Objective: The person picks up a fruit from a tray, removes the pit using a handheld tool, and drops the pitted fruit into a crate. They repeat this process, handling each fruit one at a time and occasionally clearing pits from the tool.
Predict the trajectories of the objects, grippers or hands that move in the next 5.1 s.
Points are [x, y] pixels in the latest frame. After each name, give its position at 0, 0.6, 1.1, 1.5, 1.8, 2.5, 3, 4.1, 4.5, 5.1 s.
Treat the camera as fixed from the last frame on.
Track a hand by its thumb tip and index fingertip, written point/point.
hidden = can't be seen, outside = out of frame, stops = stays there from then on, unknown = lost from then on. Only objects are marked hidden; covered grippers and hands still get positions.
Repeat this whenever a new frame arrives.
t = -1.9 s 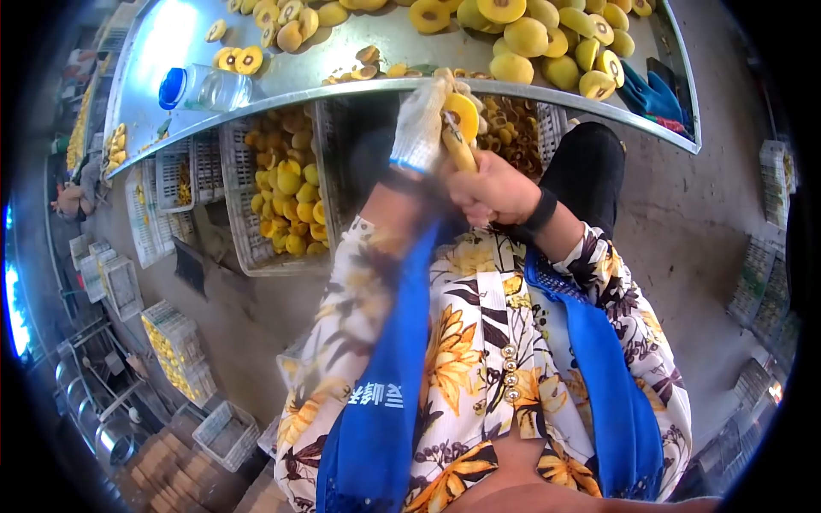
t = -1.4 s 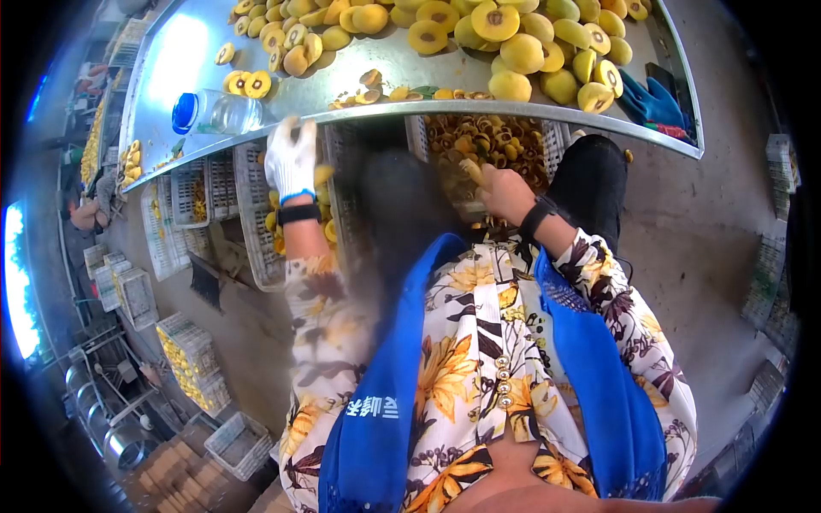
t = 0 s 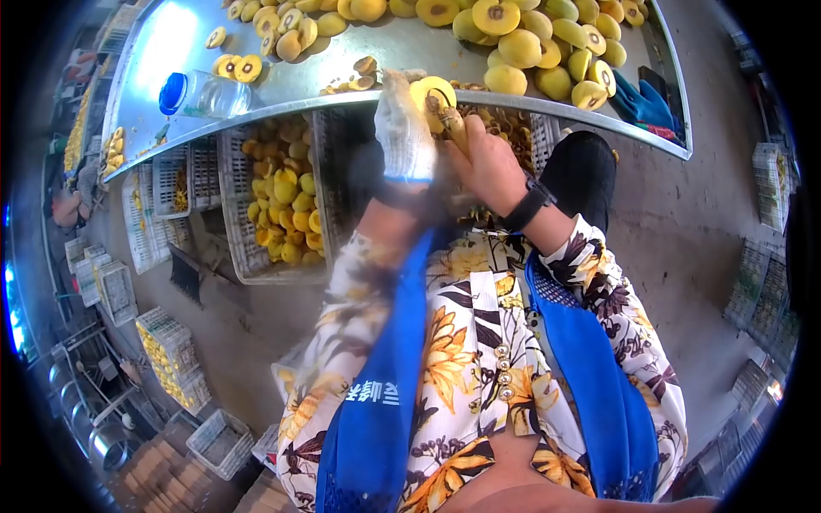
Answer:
wooden-handled pitting tool: [453, 124] [455, 136] [467, 114] [446, 132] [451, 130] [459, 131] [455, 130] [453, 151] stops
yellow peach half: [432, 103] [429, 115] [436, 105] [427, 108] [436, 108] [451, 105] [442, 109] [454, 123] [459, 124] [460, 128]
left hand: [384, 75]/[423, 76] [404, 60]/[438, 88] [397, 80]/[422, 71] [370, 71]/[424, 77] [387, 70]/[433, 79] [409, 71]/[444, 79] [398, 70]/[438, 82] [433, 83]/[454, 95] [442, 89]/[455, 97] [456, 94]/[467, 103]
right hand: [450, 145]/[468, 136] [446, 158]/[455, 129] [442, 117]/[453, 120] [437, 155]/[458, 145] [447, 154]/[464, 148] [460, 156]/[471, 148] [457, 156]/[466, 143] [445, 172]/[446, 168] [447, 184]/[444, 178] [448, 195]/[440, 185]

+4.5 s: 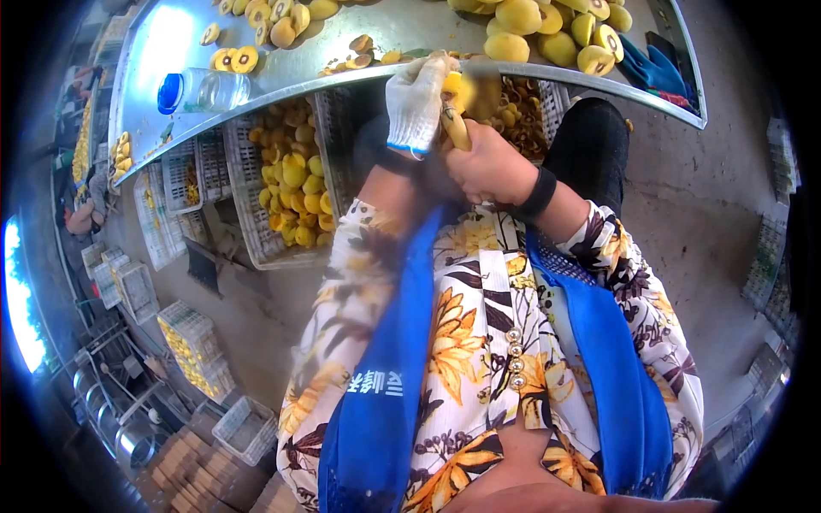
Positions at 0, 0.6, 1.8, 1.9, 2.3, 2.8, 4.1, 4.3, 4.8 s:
wooden-handled pitting tool: [454, 127] [453, 129] [523, 123] [532, 107] [488, 42] [462, 108] [480, 121] [488, 128] [458, 135]
yellow peach half: hidden hidden hidden hidden [468, 60] [442, 87] [320, 142] [289, 168] [288, 159]
left hand: [437, 59]/[451, 67] [450, 63]/[464, 71] outside outside [432, 42]/[435, 32] [390, 54]/[425, 59] [295, 130]/[302, 121] [277, 177]/[265, 186] [283, 160]/[282, 160]
right hand: [450, 157]/[446, 151] [450, 168]/[442, 158] [515, 133]/[518, 123] [515, 120]/[516, 110] [456, 74]/[467, 62] [459, 133]/[478, 118] [472, 145]/[473, 144] [483, 150]/[489, 152] [450, 157]/[454, 141]

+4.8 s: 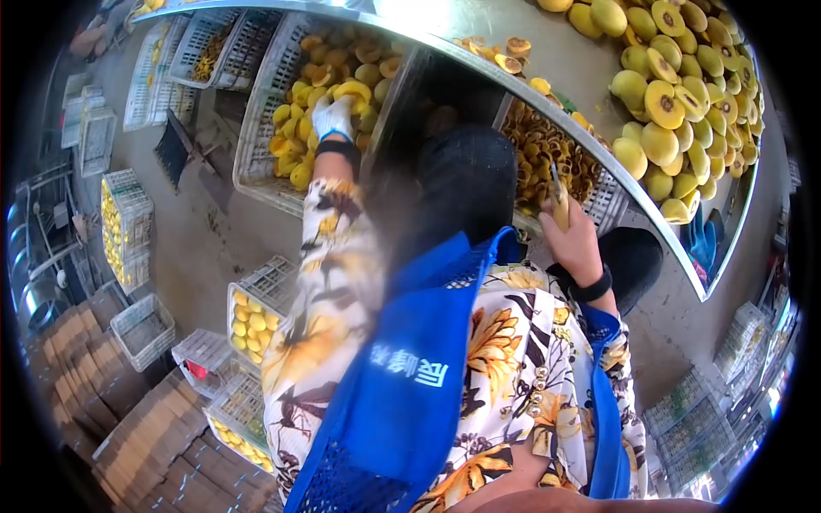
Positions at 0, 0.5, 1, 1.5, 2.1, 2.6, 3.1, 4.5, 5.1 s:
wooden-handled pitting tool: [559, 203] [585, 152] [555, 182] [542, 200] [547, 197] [564, 200] [584, 212] [668, 203] [622, 198]
yellow peach half: [350, 95] [537, 142] [546, 152] [542, 155] [545, 157] hidden hidden hidden hidden
yellow peach half: [663, 104] [663, 104] [663, 104] [663, 104] [663, 104] [663, 104] [663, 104] [637, 191] [602, 210]
left hand: [348, 93]/[343, 92] [517, 119]/[538, 111] [532, 103]/[557, 116] [519, 93]/[555, 125] [525, 108]/[558, 128] [317, 138]/[316, 134] [366, 138]/[356, 135] [658, 185]/[656, 170] [623, 189]/[622, 193]
right hand: [544, 217]/[550, 202] [556, 170]/[550, 148] [545, 202]/[561, 196] [533, 219]/[538, 211] [536, 219]/[537, 208] [545, 219]/[545, 212] [567, 222]/[571, 213] [649, 202]/[650, 178] [607, 209]/[616, 195]

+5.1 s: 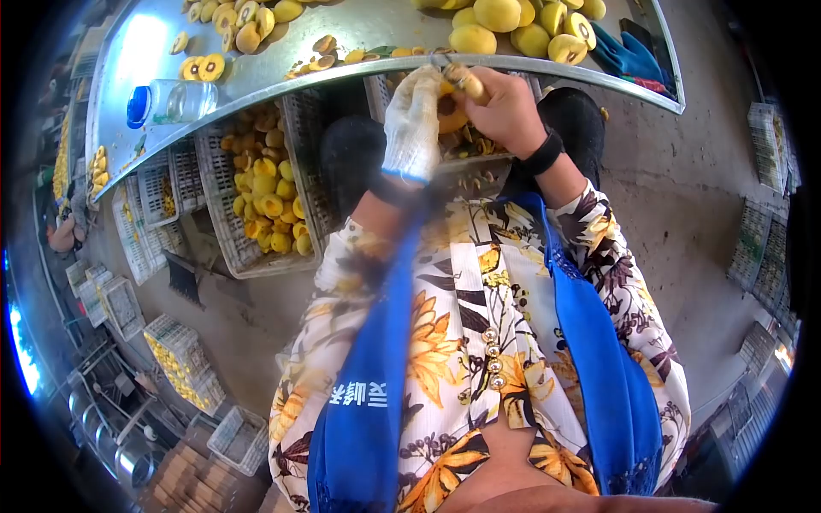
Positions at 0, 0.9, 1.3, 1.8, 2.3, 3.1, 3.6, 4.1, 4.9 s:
wooden-handled pitting tool: [463, 80] [449, 110] [454, 116] [436, 118] [441, 128] [517, 99] [466, 101] [456, 107] [457, 92]
yellow peach half: [448, 106] [435, 91] [433, 86] [433, 84] [334, 88] hidden hidden hidden hidden
left hand: [429, 73]/[447, 76] [406, 67]/[411, 63] [413, 53]/[432, 56] [404, 46]/[422, 55] [293, 68]/[339, 67] [496, 40]/[466, 23] [398, 42]/[417, 39] [429, 43]/[442, 54] [367, 47]/[412, 49]
right hand: [456, 101]/[457, 82] [439, 131]/[462, 123] [440, 137]/[454, 130] [427, 143]/[428, 135] [438, 165]/[433, 161] [497, 116]/[501, 117] [459, 121]/[473, 111] [451, 131]/[468, 123] [433, 108]/[453, 106]

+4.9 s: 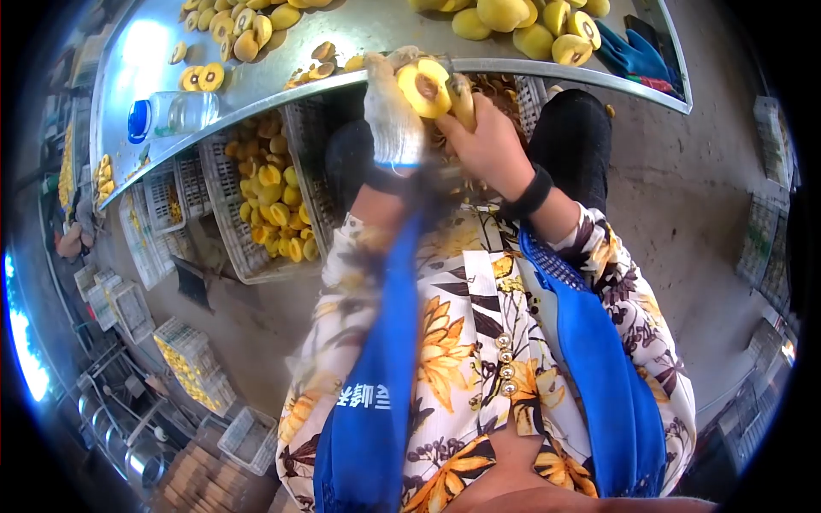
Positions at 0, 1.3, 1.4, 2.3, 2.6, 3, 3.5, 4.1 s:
wooden-handled pitting tool: [462, 100] [439, 128] [440, 131] [456, 133] [483, 133] [486, 60] [471, 67] [447, 84]
yellow peach half: hidden hidden hidden outside outside [437, 82] [428, 92] [439, 116]
left hand: [368, 58]/[415, 57] [406, 61]/[419, 62] [414, 63]/[429, 68] [286, 88]/[264, 87] outside [437, 28]/[436, 57] [396, 67]/[425, 63] [431, 86]/[437, 82]
right hand: [438, 118]/[459, 115] [432, 149]/[437, 142] [432, 153]/[438, 147] [449, 166]/[461, 151] [472, 157]/[486, 139] [460, 83]/[474, 48] [445, 80]/[462, 53] [441, 115]/[450, 101]

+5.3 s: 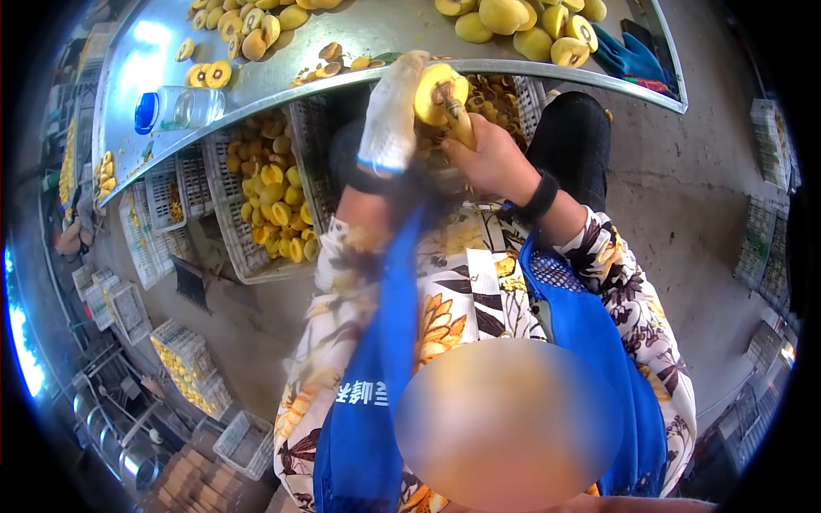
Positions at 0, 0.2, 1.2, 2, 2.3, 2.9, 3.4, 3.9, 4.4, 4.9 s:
wooden-handled pitting tool: [458, 121] [452, 122] [444, 128] [511, 110] [494, 54] [456, 101] [453, 119] [442, 125] [444, 119] [460, 126]
yellow peach half: [440, 94] [436, 89] [409, 92] hidden hidden hidden hidden hidden hidden hidden
yellow peach half: [454, 4] [454, 4] [454, 4] outside [477, 46] [437, 77] [440, 87] [433, 92] [435, 83] hidden
left hand: [409, 59]/[437, 64] [416, 71]/[425, 66] [370, 61]/[415, 73] outside [459, 7]/[466, 18] [393, 49]/[417, 50] [413, 46]/[439, 59] [399, 55]/[422, 63] [392, 47]/[431, 53] [385, 55]/[379, 47]
right hand: [448, 146]/[459, 133] [442, 143]/[446, 135] [442, 171]/[440, 172] [492, 128]/[506, 105] [470, 74]/[495, 35] [454, 122]/[472, 108] [446, 140]/[458, 126] [434, 154]/[438, 148] [447, 155]/[433, 152] [455, 147]/[459, 140]

